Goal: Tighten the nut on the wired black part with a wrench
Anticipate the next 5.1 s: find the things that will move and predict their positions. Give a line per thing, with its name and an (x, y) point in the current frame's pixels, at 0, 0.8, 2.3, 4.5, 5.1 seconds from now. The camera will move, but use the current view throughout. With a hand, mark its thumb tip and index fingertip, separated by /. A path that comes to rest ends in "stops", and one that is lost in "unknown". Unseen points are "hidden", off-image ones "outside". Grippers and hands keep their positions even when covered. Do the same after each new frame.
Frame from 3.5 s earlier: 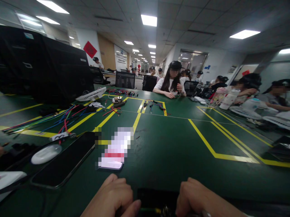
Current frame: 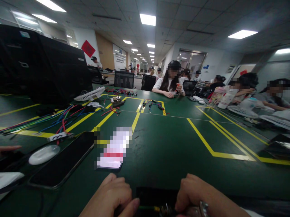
silver metal wrench: (193, 211) (194, 204) (193, 214) (192, 212) (197, 208)
right hand: outside (171, 216)/outside (178, 213)/outside (178, 216)/outside outside

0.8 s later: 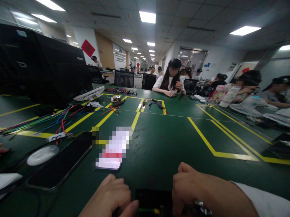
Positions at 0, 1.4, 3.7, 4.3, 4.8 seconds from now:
silver metal wrench: (196, 207) outside (194, 215) (198, 212) (194, 202)
right hand: outside (179, 216)/outside outside outside (182, 211)/(186, 213)

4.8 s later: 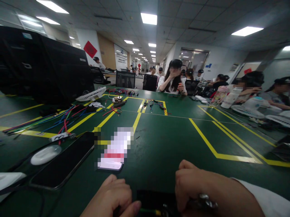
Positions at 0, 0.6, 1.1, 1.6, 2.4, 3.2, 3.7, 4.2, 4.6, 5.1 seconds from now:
silver metal wrench: (196, 204) outside outside (199, 216) outside (195, 205) (194, 198) outside (195, 216) (196, 213)
left hand: (138, 200)/outside (138, 200)/(125, 216) (137, 202)/outside (138, 201)/outside (137, 201)/outside (137, 202)/outside (146, 196)/(128, 210) (138, 201)/outside (137, 202)/outside (137, 203)/outside
right hand: (184, 213)/(188, 215) outside/(177, 212) outside outside outside unknown

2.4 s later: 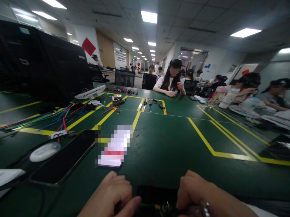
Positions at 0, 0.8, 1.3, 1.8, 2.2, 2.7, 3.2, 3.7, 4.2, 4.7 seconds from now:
silver metal wrench: (194, 210) (193, 199) (193, 192) (194, 210) (193, 210) (195, 205) (193, 190) (193, 212) (191, 208) (196, 202)
left hand: (137, 197)/(123, 214) (137, 198)/(124, 215) (147, 191)/(129, 204) (138, 196)/(124, 213) (137, 197)/(123, 214) (137, 198)/(124, 216) (138, 198)/(124, 216) (137, 196)/(123, 213) (137, 196)/(123, 212) (137, 198)/(123, 216)

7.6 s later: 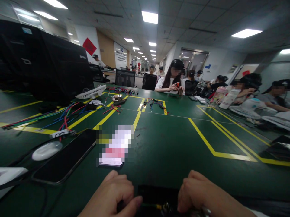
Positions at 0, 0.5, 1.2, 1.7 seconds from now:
silver metal wrench: (193, 213) (196, 206) (196, 197) (196, 210)
right hand: (163, 213)/(172, 210) (183, 207)/outside outside outside

